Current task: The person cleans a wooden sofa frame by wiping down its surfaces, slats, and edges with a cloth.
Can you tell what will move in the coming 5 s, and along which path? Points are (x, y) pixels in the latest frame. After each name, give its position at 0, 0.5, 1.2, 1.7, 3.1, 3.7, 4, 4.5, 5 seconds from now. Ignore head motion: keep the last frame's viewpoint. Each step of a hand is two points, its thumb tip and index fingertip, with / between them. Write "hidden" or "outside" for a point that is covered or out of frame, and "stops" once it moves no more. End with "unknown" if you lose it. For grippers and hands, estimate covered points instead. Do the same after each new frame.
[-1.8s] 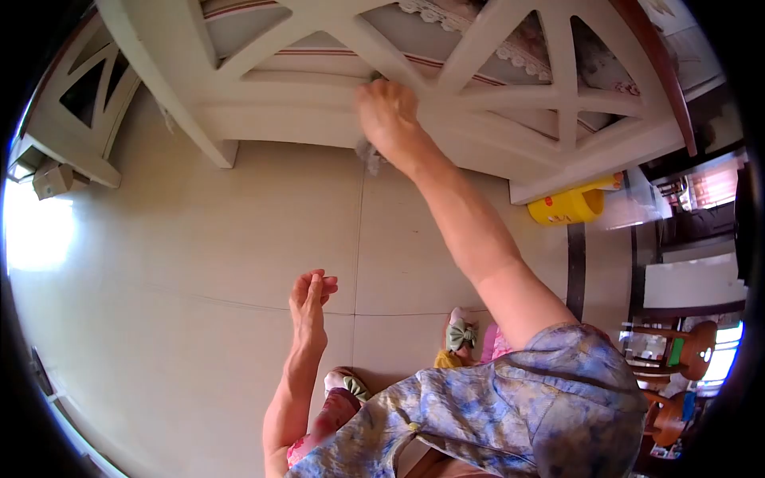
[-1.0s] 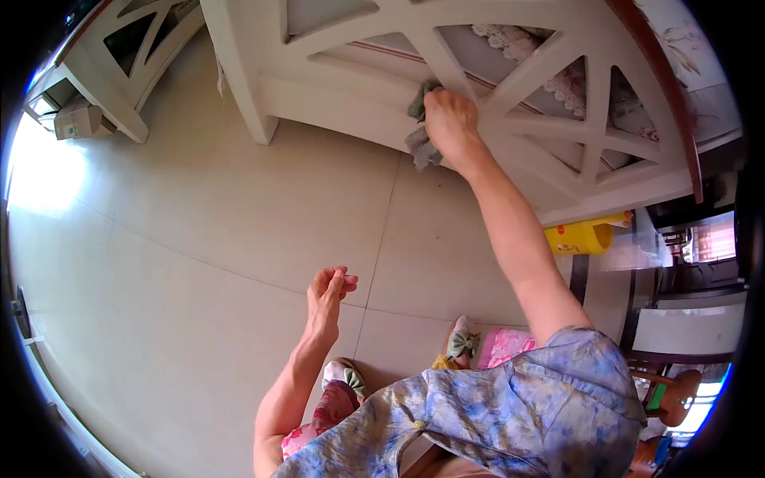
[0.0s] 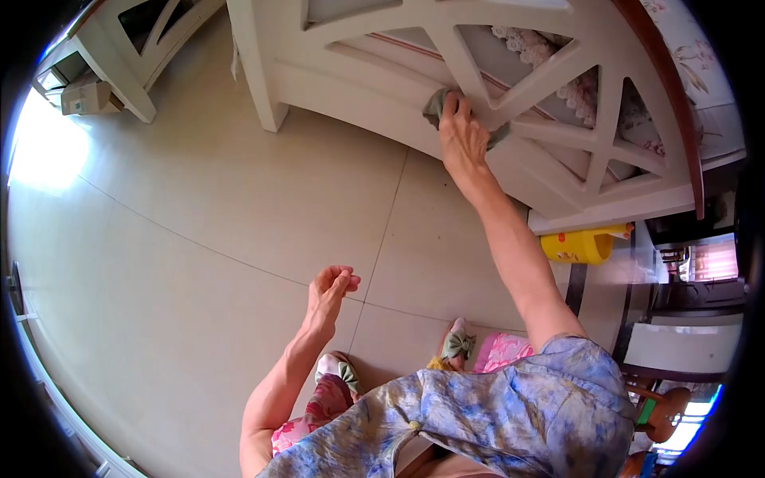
gray-green cleaning cloth: (447, 111) (412, 152) (450, 147) (449, 127) (350, 88) (334, 114) (326, 87) (339, 179) (429, 111)
left hand: (348, 270)/(352, 272) (353, 266)/(356, 271) (350, 274)/(354, 277) (351, 274)/(354, 277) (341, 277)/(344, 280) (332, 283)/(336, 287) (325, 283)/(329, 286) (306, 267)/(313, 269) (319, 266)/(326, 268)
right hand: (453, 118)/(456, 100) (418, 128)/(423, 128) (436, 132)/(442, 141) (452, 117)/(448, 117) (343, 73)/(353, 79) (318, 98)/(331, 103) (320, 56)/(334, 74) (342, 164)/(342, 158) (424, 101)/(427, 72)

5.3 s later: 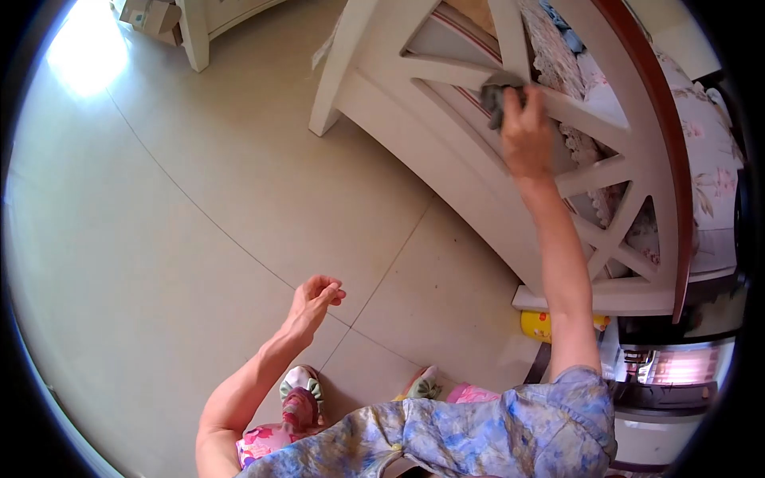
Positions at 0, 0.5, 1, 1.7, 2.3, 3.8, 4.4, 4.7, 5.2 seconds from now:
gray-green cleaning cloth: (497, 98) (486, 103) (394, 132) (458, 86) (386, 73) (488, 67) (397, 64) (398, 77) (492, 82)
left hand: (337, 283)/(340, 286) (335, 284)/(338, 286) (338, 287)/(341, 286) (350, 281)/(353, 286) (338, 279)/(341, 283) (327, 253)/(326, 248) (316, 251)/(316, 249) (317, 258)/(318, 258) (333, 267)/(333, 265)
right hand: (513, 104)/(512, 90) (498, 107)/(501, 98) (416, 113)/(413, 100) (484, 91)/(491, 83) (395, 66)/(402, 65) (489, 83)/(490, 67) (395, 67)/(401, 65) (394, 77)/(401, 75) (486, 94)/(495, 72)

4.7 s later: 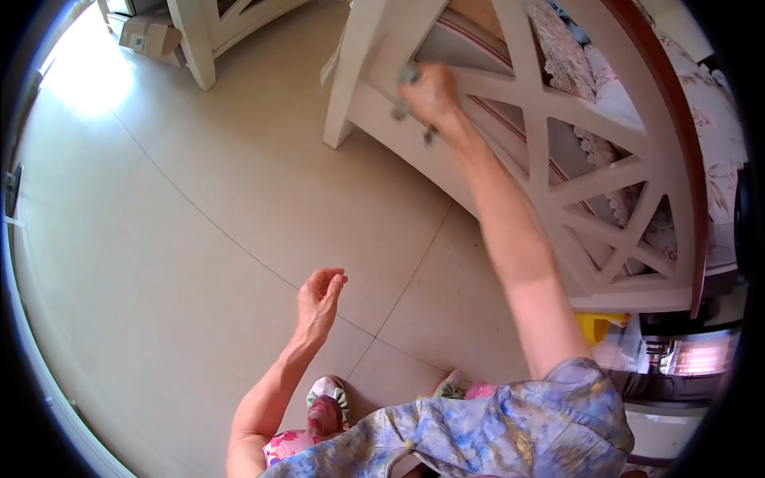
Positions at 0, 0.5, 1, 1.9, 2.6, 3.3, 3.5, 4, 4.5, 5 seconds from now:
gray-green cleaning cloth: (409, 88) (504, 92) (411, 68) outside (424, 34) (406, 124) (450, 167) (536, 207) (623, 130) (517, 97)
left hand: (341, 275)/(341, 273) (356, 282)/(356, 279) (335, 286)/(336, 284) (357, 301)/(356, 298) (345, 303)/(345, 301) (364, 302)/(364, 299) (346, 282)/(345, 278) (382, 286)/(381, 282) (384, 284)/(384, 281) (376, 283)/(377, 280)
right hand: (404, 89)/(412, 86) (499, 104)/(507, 81) (409, 76)/(412, 74) outside (412, 25)/(426, 28) (404, 108)/(403, 120) (482, 136)/(453, 151) (545, 185)/(536, 179) (623, 148)/(638, 127) (528, 90)/(536, 87)

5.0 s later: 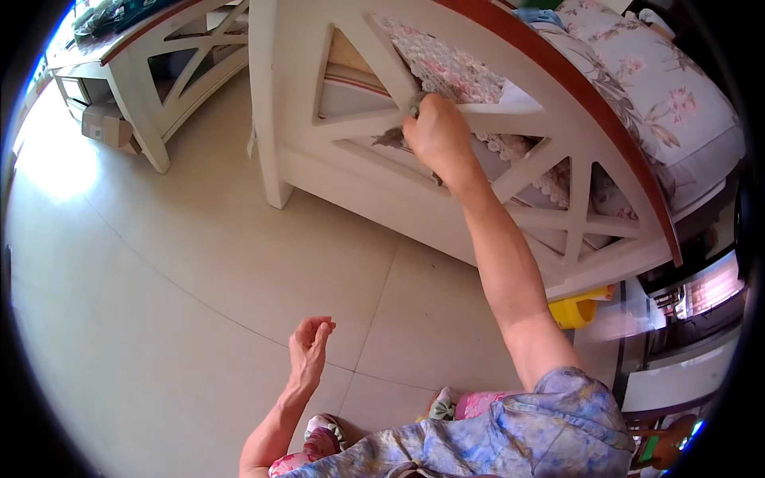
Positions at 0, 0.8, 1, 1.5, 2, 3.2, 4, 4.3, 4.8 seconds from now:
gray-green cleaning cloth: (404, 127) (349, 42) (355, 83) (406, 81) (431, 101) (450, 267) (618, 230) (585, 244) (563, 284)
left hand: (326, 323)/(329, 320) (340, 332)/(343, 328) (346, 337)/(348, 333) (335, 338)/(336, 333) (327, 334)/(330, 330) (338, 334)/(339, 333) (466, 329)/(465, 329) (498, 334)/(495, 335) (453, 362)/(454, 359)
right hand: (411, 116)/(421, 110) (354, 26)/(352, 23) (364, 73)/(357, 67) (399, 66)/(407, 60) (424, 112)/(445, 92) (456, 287)/(459, 263) (607, 234)/(617, 224) (583, 252)/(590, 237) (568, 286)/(573, 280)

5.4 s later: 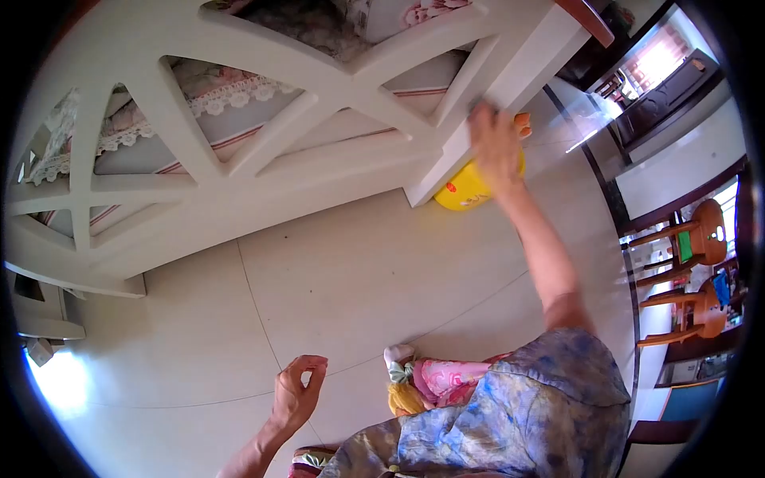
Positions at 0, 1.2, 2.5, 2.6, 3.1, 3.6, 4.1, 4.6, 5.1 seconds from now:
gray-green cleaning cloth: (480, 114) (512, 87) (278, 215) (315, 202) (316, 214) (347, 213) (398, 195) (393, 200) (392, 199)
left hand: (321, 368)/(322, 364) (298, 398)/(300, 395) (293, 408)/(294, 402) (290, 409)/(292, 405) (295, 404)/(299, 399) (294, 409)/(298, 403) stops
right hand: (479, 133)/(480, 112) (508, 112)/(506, 88) (280, 239)/(276, 226) (315, 210)/(322, 203) (319, 218)/(326, 207) (359, 202)/(367, 197) (397, 186)/(401, 188) stops

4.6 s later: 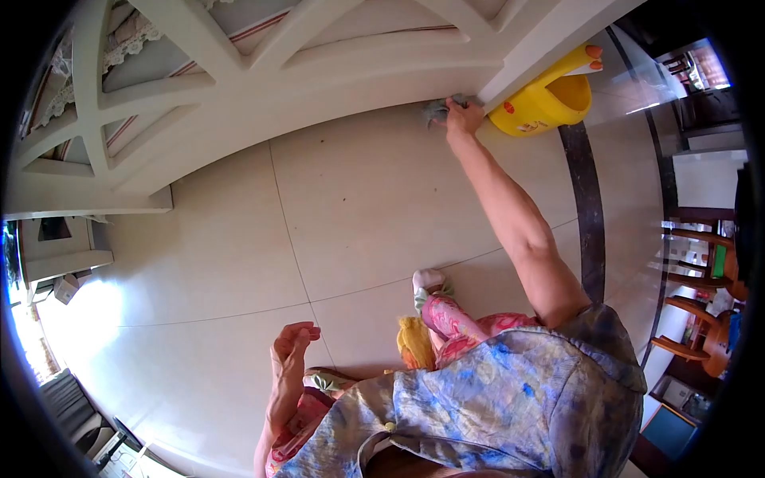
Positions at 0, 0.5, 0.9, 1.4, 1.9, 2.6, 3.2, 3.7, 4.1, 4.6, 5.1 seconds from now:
gray-green cleaning cloth: (443, 111) (442, 111) (460, 105) (400, 92) (207, 146) (354, 79) (318, 91) (217, 127) (160, 168) (128, 183) (180, 164)
left hand: (307, 330)/(313, 326) (308, 329)/(314, 325) (305, 331)/(311, 327) (281, 329)/(289, 324) (257, 344)/(267, 339) (256, 349)/(267, 342) (261, 343)/(272, 338) (255, 341)/(266, 334) (241, 345)/(254, 338) (235, 354)/(245, 347) (230, 346)/(240, 338)
right hand: (447, 96)/(451, 101) (446, 95)/(449, 99) (460, 99)/(466, 95) (399, 104)/(391, 96) (222, 156)/(210, 157) (368, 88)/(346, 75) (335, 97)/(314, 86) (232, 130)/(215, 127) (172, 182)/(163, 183) (145, 185)/(133, 192) (198, 171)/(185, 174)

